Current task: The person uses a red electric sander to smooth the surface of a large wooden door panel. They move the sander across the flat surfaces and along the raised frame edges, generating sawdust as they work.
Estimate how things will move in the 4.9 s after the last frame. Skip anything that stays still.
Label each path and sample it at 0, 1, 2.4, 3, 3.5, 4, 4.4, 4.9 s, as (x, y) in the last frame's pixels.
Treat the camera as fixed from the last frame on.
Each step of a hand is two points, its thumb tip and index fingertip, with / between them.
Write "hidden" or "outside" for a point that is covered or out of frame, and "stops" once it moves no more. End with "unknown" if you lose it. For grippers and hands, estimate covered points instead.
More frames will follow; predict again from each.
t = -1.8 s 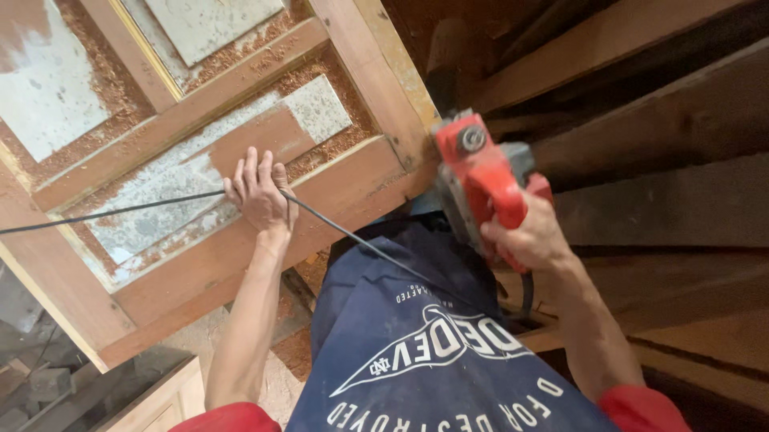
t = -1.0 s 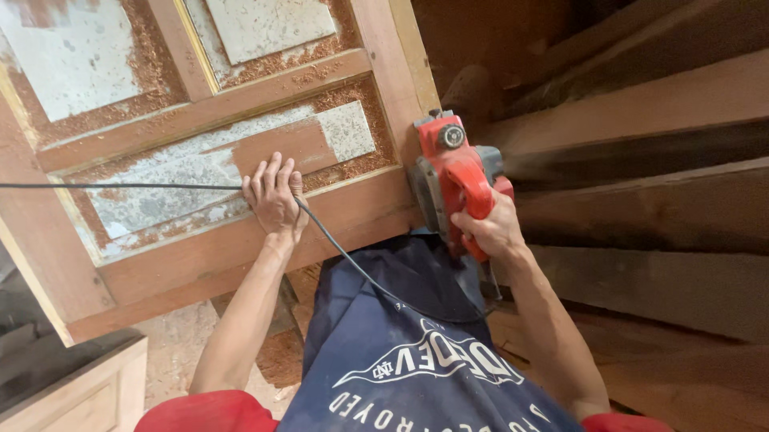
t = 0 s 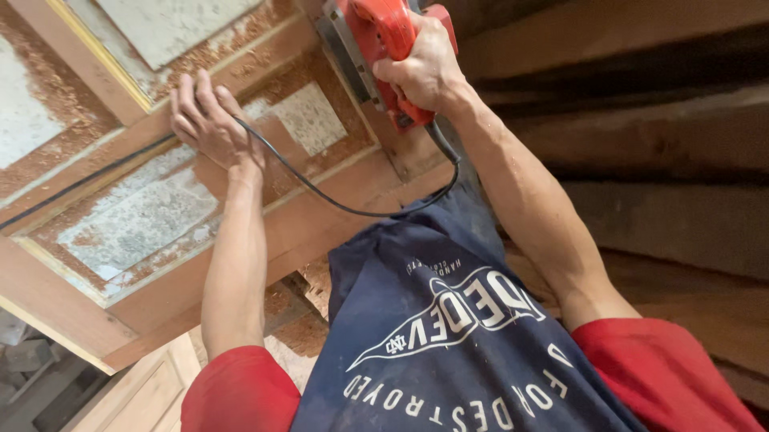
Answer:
red electric sander: (382, 42) outside outside outside outside outside outside hidden
black power cord: (240, 122) (208, 82) outside outside outside outside outside outside
left hand: (221, 90)/(202, 72) (201, 60)/(201, 71) outside outside outside outside outside outside
right hand: (379, 67)/(378, 37) outside outside outside outside outside outside unknown

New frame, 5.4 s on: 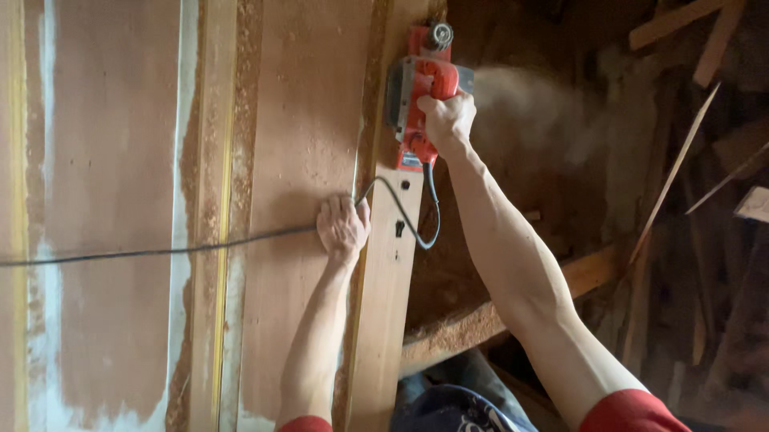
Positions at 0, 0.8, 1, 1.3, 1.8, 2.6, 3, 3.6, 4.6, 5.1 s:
red electric sander: (428, 96) (429, 49) (428, 43) (431, 33) (430, 17) outside outside outside outside outside
black power cord: (361, 200) (359, 196) (357, 198) (357, 196) (354, 199) (348, 171) (350, 17) (350, 30) outside outside
left hand: (363, 197)/(349, 205) (372, 194)/(350, 205) (370, 193)/(349, 204) (368, 195)/(349, 203) (365, 195)/(349, 202) (352, 158)/(344, 175) (354, 13)/(346, 33) (352, 16)/(343, 37) outside outside
right hand: (424, 99)/(429, 99) (434, 43)/(438, 43) (434, 37)/(436, 37) (433, 34)/(435, 30) (433, 17)/(436, 19) outside outside outside outside unknown

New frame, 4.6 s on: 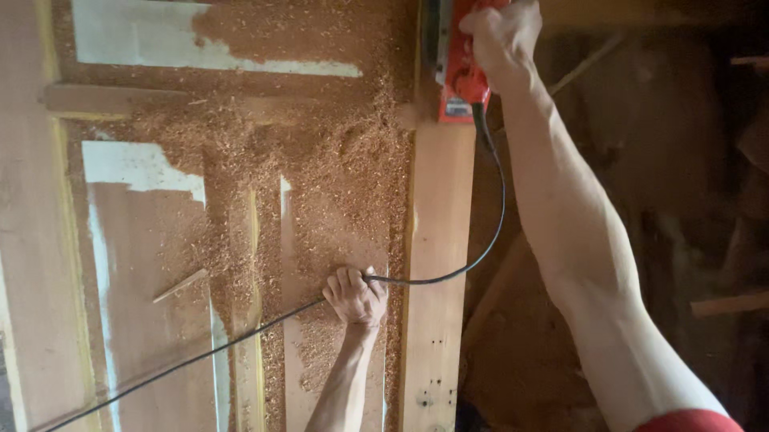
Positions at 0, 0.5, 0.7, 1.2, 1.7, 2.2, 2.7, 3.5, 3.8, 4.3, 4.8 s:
red electric sander: (466, 46) (459, 18) (457, 8) (489, 142) outside outside outside outside outside outside outside
black power cord: (367, 277) (378, 275) (370, 264) (373, 274) outside outside outside outside outside outside outside
left hand: (370, 266)/(363, 279) (380, 266)/(369, 273) (377, 261)/(365, 259) (373, 259)/(366, 264) outside outside outside outside outside outside outside

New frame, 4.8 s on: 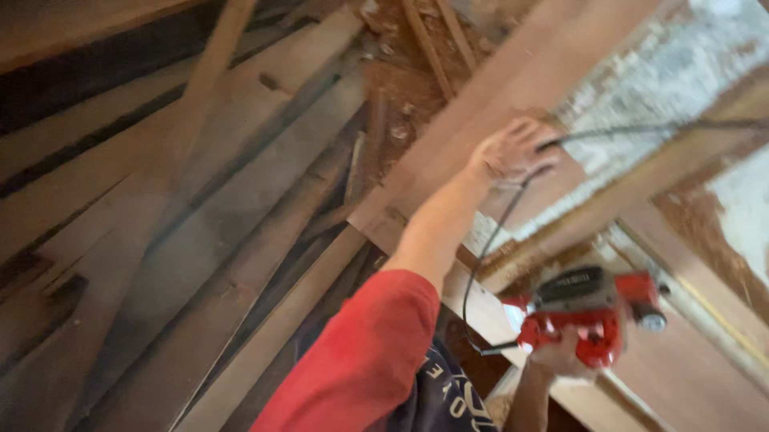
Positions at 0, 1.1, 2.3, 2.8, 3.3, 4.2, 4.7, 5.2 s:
red electric sander: (583, 314) (603, 323) (566, 244) (558, 225) (559, 213) (563, 176) outside outside
black power cord: (547, 146) (563, 142) (555, 136) outside outside outside outside outside
left hand: (554, 169)/(554, 155) (554, 174)/(556, 157) (546, 149)/(539, 152) outside outside outside outside outside
right hand: (570, 327)/(614, 319) (577, 330)/(601, 328) (545, 251)/(565, 277) (548, 208)/(562, 227) (558, 203)/(566, 216) (579, 153)/(580, 177) outside outside

